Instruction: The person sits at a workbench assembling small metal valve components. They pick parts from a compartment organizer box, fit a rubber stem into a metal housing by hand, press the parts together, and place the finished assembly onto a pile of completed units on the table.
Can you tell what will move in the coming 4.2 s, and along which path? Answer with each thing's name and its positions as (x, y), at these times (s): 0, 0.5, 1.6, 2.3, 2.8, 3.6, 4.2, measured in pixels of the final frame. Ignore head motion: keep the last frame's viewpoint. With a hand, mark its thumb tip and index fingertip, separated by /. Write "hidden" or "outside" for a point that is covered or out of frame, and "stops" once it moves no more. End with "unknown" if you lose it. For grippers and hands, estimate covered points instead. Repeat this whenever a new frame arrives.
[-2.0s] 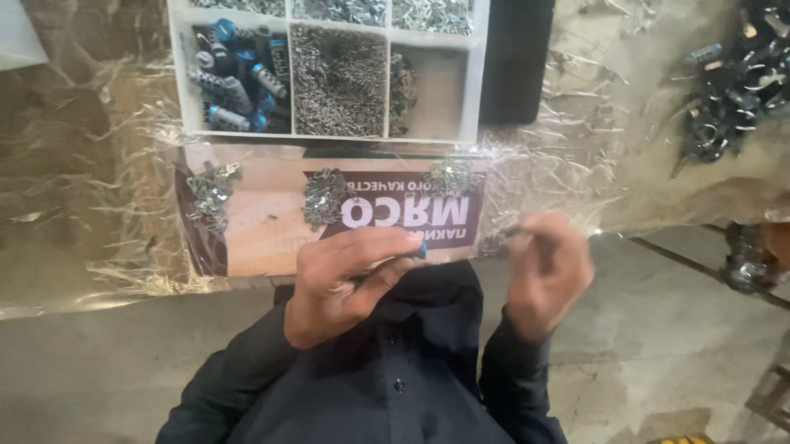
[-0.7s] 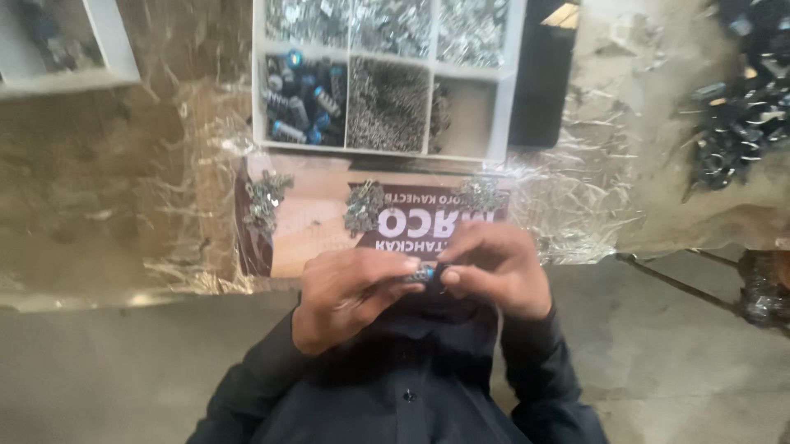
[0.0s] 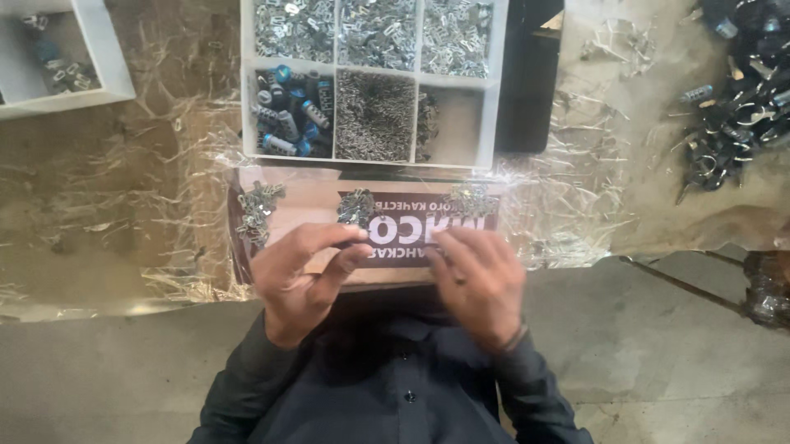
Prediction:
metal lock cylinder with blue end: hidden hidden (407, 191) (410, 194) (351, 112) (368, 125) (367, 129)
left hand: (364, 248)/(349, 228) (315, 192)/(308, 170) (391, 215)/(399, 170) (412, 204)/(412, 152) (369, 135)/(350, 83) (374, 141)/(364, 95) (369, 143)/(361, 100)
right hand: (428, 250)/(437, 231) (413, 263)/(431, 240) (421, 188)/(423, 178) (404, 208)/(428, 190) (380, 115)/(384, 94) (390, 134)/(387, 119) (391, 133)/(390, 120)

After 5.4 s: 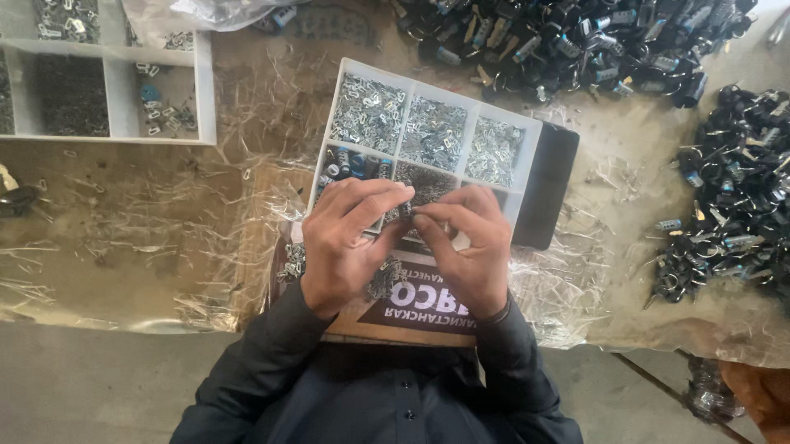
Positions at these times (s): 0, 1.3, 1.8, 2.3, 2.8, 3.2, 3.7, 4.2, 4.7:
metal lock cylinder with blue end: (405, 210) (411, 214) (413, 214) (415, 214) (417, 214) (414, 210) (421, 219) (412, 211) (403, 204)
left hand: (403, 221)/(407, 189) (413, 221)/(417, 189) (405, 228)/(421, 193) (412, 225)/(416, 186) (423, 232)/(417, 191) (417, 227)/(417, 186) (413, 225)/(426, 192) (406, 228)/(428, 194) (412, 220)/(405, 178)
right hand: (420, 219)/(421, 211) (428, 220)/(430, 210) (431, 220)/(430, 213) (438, 216)/(438, 212) (432, 209)/(429, 207) (431, 216)/(431, 207) (436, 226)/(436, 214) (436, 224)/(440, 214) (435, 195)/(438, 185)

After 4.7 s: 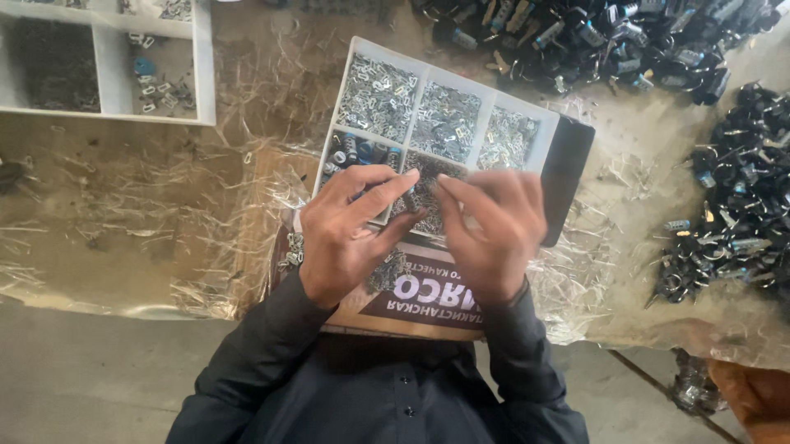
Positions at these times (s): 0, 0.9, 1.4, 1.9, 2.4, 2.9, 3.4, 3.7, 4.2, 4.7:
metal lock cylinder with blue end: (409, 199) (418, 203) (412, 200) (416, 205) (422, 208) (425, 220) (373, 211) (373, 203) (367, 192) (435, 352)
black-headed keys on ring: hidden hidden hidden hidden hidden hidden hidden hidden (672, 301) (565, 289)
left hand: (417, 216)/(413, 172) (414, 220)/(422, 179) (414, 217)/(415, 173) (417, 219)/(421, 180) (421, 219)/(426, 181) (424, 245)/(423, 203) (384, 231)/(371, 189) (385, 222)/(372, 178) (381, 211)/(362, 175) (437, 363)/(438, 340)
right hand: (442, 190)/(446, 180) (438, 211)/(445, 196) (429, 201)/(436, 190) (432, 214)/(434, 205) (435, 216)/(439, 207) (430, 231)/(436, 205) (698, 249)/(727, 239) (690, 161)/(692, 136) (691, 305)/(686, 295) (542, 280)/(566, 275)

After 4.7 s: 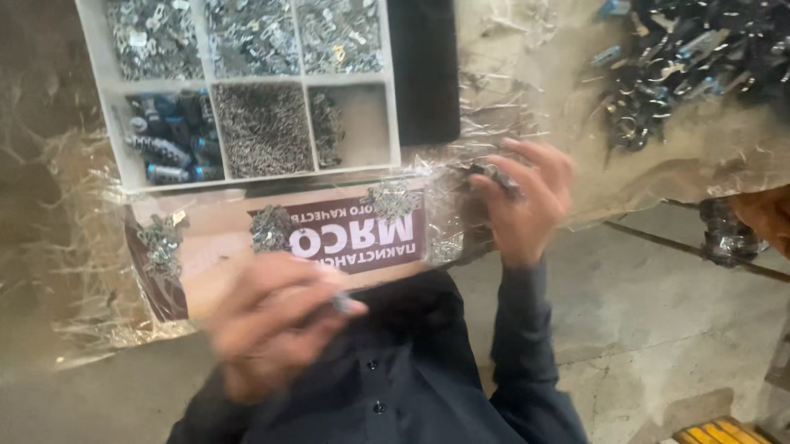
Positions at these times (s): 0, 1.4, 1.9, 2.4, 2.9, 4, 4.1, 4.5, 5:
metal lock cylinder with blue end: (339, 300) (174, 326) (280, 322) (330, 306) (329, 305) (354, 308) (354, 310) (351, 313) (358, 313)
left hand: (354, 310)/(329, 286) (202, 328)/(154, 310) (299, 333)/(263, 305) (338, 319)/(322, 294) (339, 319)/(321, 289) (359, 320)/(346, 290) (359, 324)/(345, 293) (355, 325)/(342, 294) (366, 327)/(356, 300)
right hand: (473, 179)/(494, 162) (283, 313)/(255, 307) (318, 301)/(315, 297) (346, 301)/(349, 293) (379, 274)/(382, 252) (389, 311)/(391, 302) (385, 320)/(385, 308) (390, 304)/(392, 306) (383, 309)/(386, 286)

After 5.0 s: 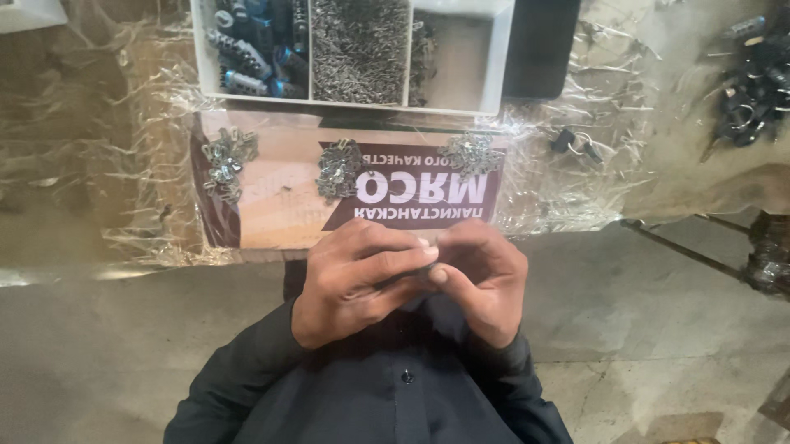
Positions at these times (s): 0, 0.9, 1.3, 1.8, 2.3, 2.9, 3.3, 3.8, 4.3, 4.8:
metal lock cylinder with blue end: (426, 268) (431, 264) (426, 271) (421, 264) (418, 255) (429, 261) (428, 267) (435, 269) (407, 284) (210, 270)
left hand: (429, 284)/(430, 252) (427, 280)/(431, 245) (423, 287)/(425, 247) (417, 281)/(421, 246) (418, 273)/(419, 234) (421, 276)/(429, 240) (427, 287)/(428, 243) (427, 281)/(435, 247) (407, 298)/(402, 266) (246, 285)/(186, 259)
right hand: (439, 270)/(447, 246) (459, 262)/(471, 262) (433, 270)/(444, 264) (451, 222)/(464, 202) (428, 233)/(440, 201) (465, 267)/(474, 260) (442, 262)/(454, 259) (443, 269)/(447, 246) (426, 280)/(421, 260) (248, 230)/(260, 152)

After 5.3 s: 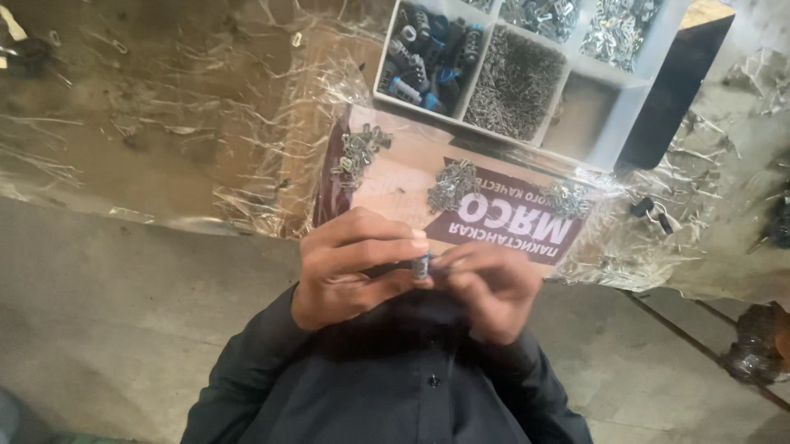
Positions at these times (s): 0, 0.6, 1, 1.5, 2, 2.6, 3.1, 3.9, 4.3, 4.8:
metal lock cylinder with blue end: (421, 265) (458, 275) (482, 288) (493, 281) (492, 277) (502, 281) (509, 280) (526, 262) (520, 270) (561, 229)
black-headed keys on ring: (652, 212) (652, 212) (652, 212) (652, 212) (652, 212) (652, 212) (652, 212) (576, 280) (541, 274) (588, 214)
left hand: (422, 279)/(418, 244) (457, 289)/(461, 250) (475, 299)/(493, 267) (487, 293)/(503, 265) (488, 294)/(504, 259) (497, 299)/(511, 259) (501, 295)/(519, 258) (513, 270)/(534, 249) (499, 275)/(520, 257) (464, 246)/(464, 227)
right hand: (455, 271)/(455, 257) (467, 275)/(475, 277) (481, 289)/(480, 262) (477, 252)/(514, 220) (469, 282)/(482, 256) (497, 291)/(514, 282) (513, 285)/(531, 256) (572, 278)/(593, 263) (531, 277)/(545, 258) (577, 209)/(584, 174)

